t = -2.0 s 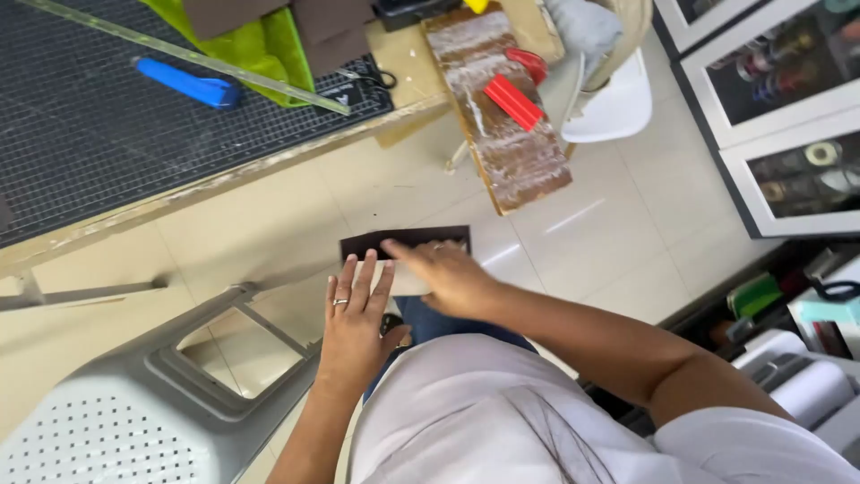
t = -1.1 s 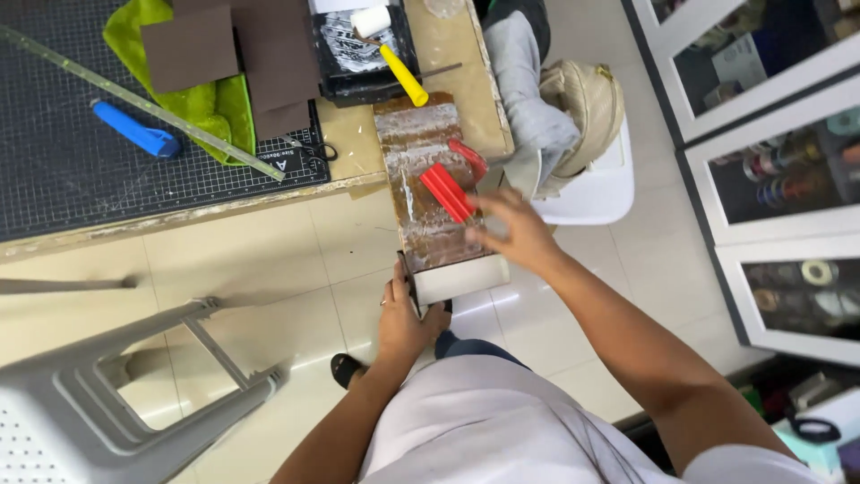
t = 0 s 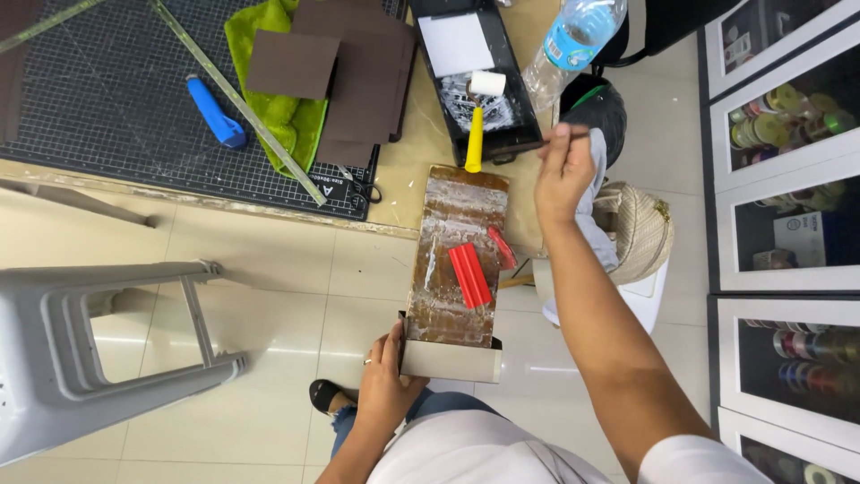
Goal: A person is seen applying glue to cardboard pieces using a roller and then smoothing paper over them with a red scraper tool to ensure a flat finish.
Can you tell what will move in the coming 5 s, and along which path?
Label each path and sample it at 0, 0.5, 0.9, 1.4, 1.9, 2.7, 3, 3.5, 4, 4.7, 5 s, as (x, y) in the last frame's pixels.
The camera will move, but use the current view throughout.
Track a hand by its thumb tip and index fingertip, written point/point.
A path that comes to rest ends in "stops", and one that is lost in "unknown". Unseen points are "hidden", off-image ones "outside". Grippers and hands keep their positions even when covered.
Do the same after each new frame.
thin brown glue brush: (537, 144) (475, 64) (468, 59) (494, 81) (491, 92) (476, 129) (482, 126) (447, 260) (410, 405) stops
glue roller with yellow handle: (477, 121) (477, 121) (477, 121) (477, 121) (478, 120) (422, 196) stops
left hand: (422, 379)/(398, 320) (426, 381)/(398, 321) (425, 381)/(399, 319) (483, 218)/(464, 169) (477, 178)/(490, 147) (482, 240)/(479, 194) (375, 335)/(370, 316) (401, 355)/(395, 349) (389, 351)/(395, 347) stops
right hand: (567, 130)/(551, 139) (483, 61)/(482, 64) (473, 50)/(474, 58) (478, 75)/(487, 86) (470, 87)/(478, 96) (455, 123)/(465, 132) (467, 119)/(477, 128) (485, 198)/(475, 198) (405, 385)/(408, 389) stops

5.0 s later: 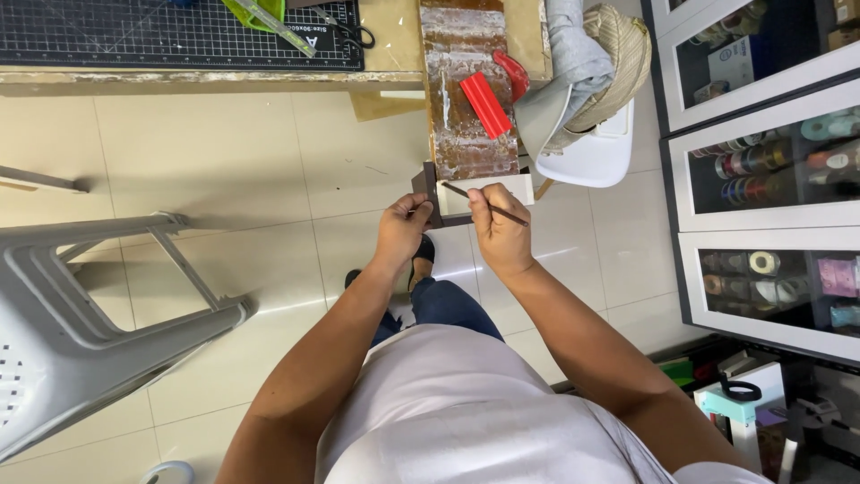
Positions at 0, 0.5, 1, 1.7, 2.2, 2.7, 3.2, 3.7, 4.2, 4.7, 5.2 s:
thin brown glue brush: (484, 203) (483, 208) (498, 223) (592, 83) outside outside stops
red ribbed rectangular scraper: (485, 106) (485, 106) (485, 106) (485, 106) (485, 106) (482, 96) (436, 183) (436, 177) (442, 210) (441, 190) (437, 172)
left hand: (429, 205)/(432, 198) (427, 203)/(431, 197) (425, 203)/(432, 197) (427, 201)/(435, 195) (432, 202)/(437, 197) (446, 197)/(433, 195) (451, 194)/(437, 194) (462, 206)/(437, 198) (440, 240)/(433, 190) (428, 237)/(432, 196) (425, 234)/(432, 193)
right hand: (475, 189)/(478, 208) (472, 195)/(476, 213) (480, 207)/(485, 227) (585, 55)/(560, 69) outside (476, 108)/(494, 83) (450, 184)/(436, 171) (452, 179)/(441, 168) (460, 205)/(449, 200) (459, 192)/(448, 183) (455, 174)/(444, 166)

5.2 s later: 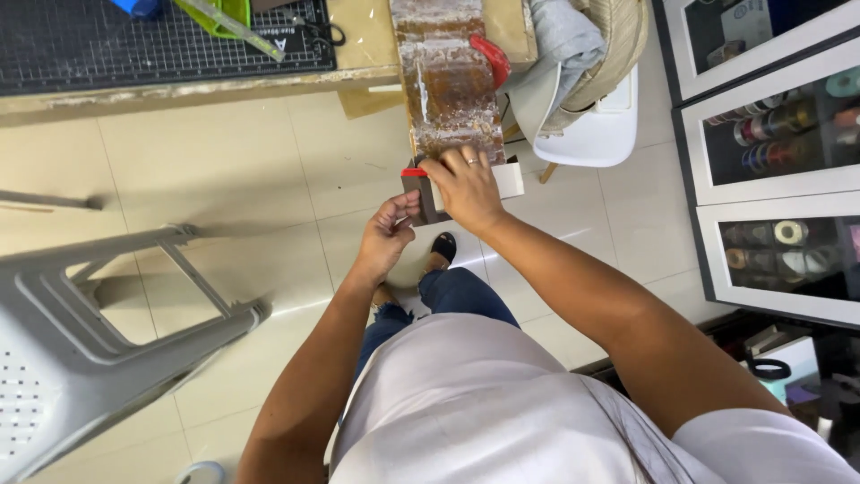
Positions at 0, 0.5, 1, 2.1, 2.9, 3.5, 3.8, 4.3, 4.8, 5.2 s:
brown and cream cardboard box: (465, 187) (470, 179) (470, 180) (470, 187) (472, 178) (472, 186) (472, 186) (479, 169) (479, 169) (480, 186)
red ribbed rectangular scraper: (415, 172) (423, 206) (431, 213) (417, 179) (424, 207) (455, 107) stops
left hand: (411, 236)/(415, 193) (410, 232)/(414, 191) (410, 232)/(416, 192) (408, 231)/(415, 194) (409, 227)/(416, 189) (453, 243)/(403, 179) (464, 223)/(401, 166) (399, 213)/(400, 221) (462, 222)/(408, 179) (475, 218)/(402, 175)
right hand: (433, 173)/(422, 166) (439, 203)/(429, 194) (448, 208)/(436, 201) (439, 178)/(427, 171) (447, 202)/(437, 199) (445, 8)/outside outside outside outside outside

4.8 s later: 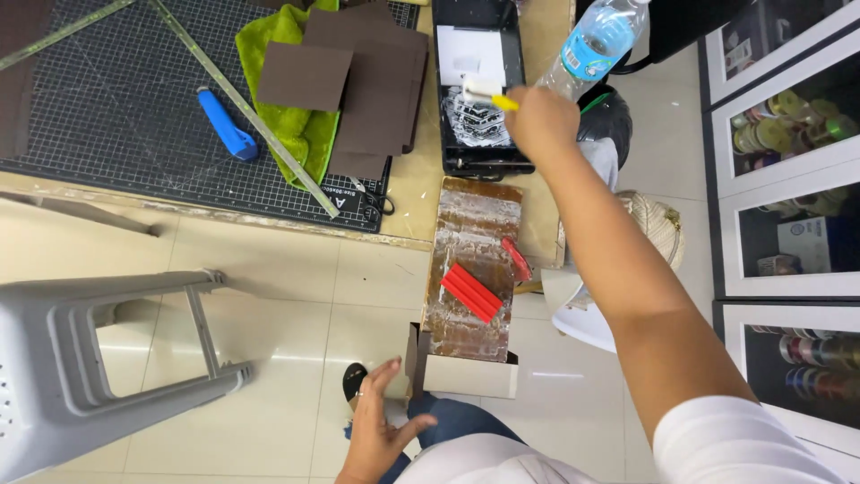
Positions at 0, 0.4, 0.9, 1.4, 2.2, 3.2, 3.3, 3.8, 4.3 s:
glue roller with yellow handle: (499, 100) (503, 107) (487, 111) (485, 135) (524, 445) (508, 428) (515, 426) (556, 432) (547, 444)
left hand: (434, 420)/(397, 362) (454, 407)/(399, 343) (452, 395)/(404, 336) (451, 397)/(404, 339) (445, 394)/(403, 335) stops
right hand: (513, 112)/(509, 102) (512, 121)/(510, 102) (500, 131)/(495, 103) (494, 155)/(498, 137) (559, 454)/(548, 437) (539, 431)/(525, 414) (545, 429)/(533, 412) (587, 436)/(573, 419) (580, 451)/(567, 435)

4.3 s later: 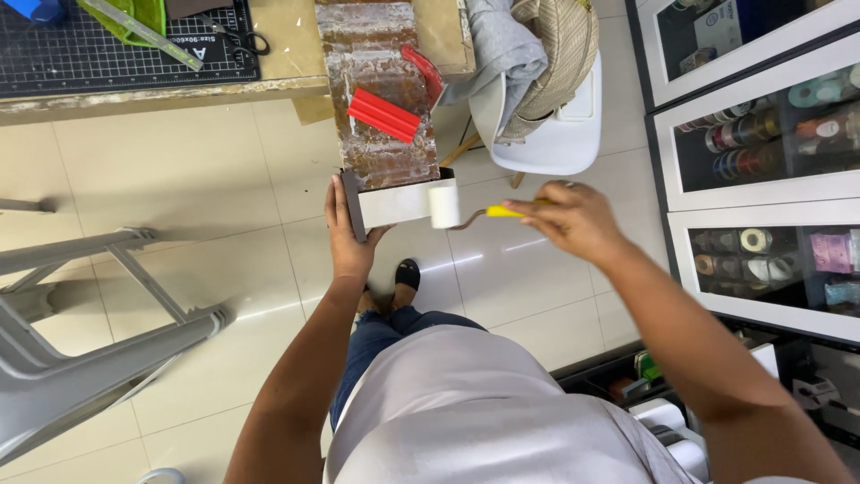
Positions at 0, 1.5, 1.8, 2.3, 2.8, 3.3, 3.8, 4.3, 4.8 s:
glue roller with yellow handle: (488, 211) (511, 222) (509, 222) (450, 70) hidden hidden hidden hidden hidden
right hand: (526, 220)/(510, 209) (546, 228)/(530, 221) (541, 228)/(527, 220) (476, 103)/(473, 69) outside (458, 164)/(442, 177) (462, 165)/(448, 178) stops

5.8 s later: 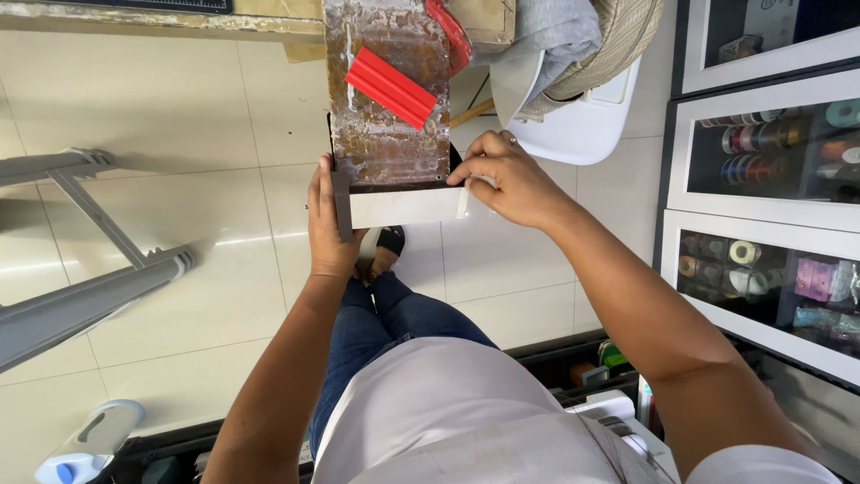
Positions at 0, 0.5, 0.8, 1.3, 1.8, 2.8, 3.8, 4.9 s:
small black-handled scissors: outside outside outside outside outside (496, 144) (514, 182) (489, 185)
left hand: (377, 212)/(320, 158) (377, 213)/(319, 159) (376, 211)/(318, 159) (374, 216)/(318, 158) (376, 225)/(321, 156) (384, 214)/(320, 159) (393, 202)/(323, 164) (379, 208)/(324, 166)
right hand: (471, 181)/(460, 184) (451, 233)/(448, 177) (452, 220)/(458, 181) (452, 230)/(450, 165) (229, 1)/(263, 16) (511, 166)/(518, 150) (546, 203)/(547, 175) (520, 205)/(523, 166)

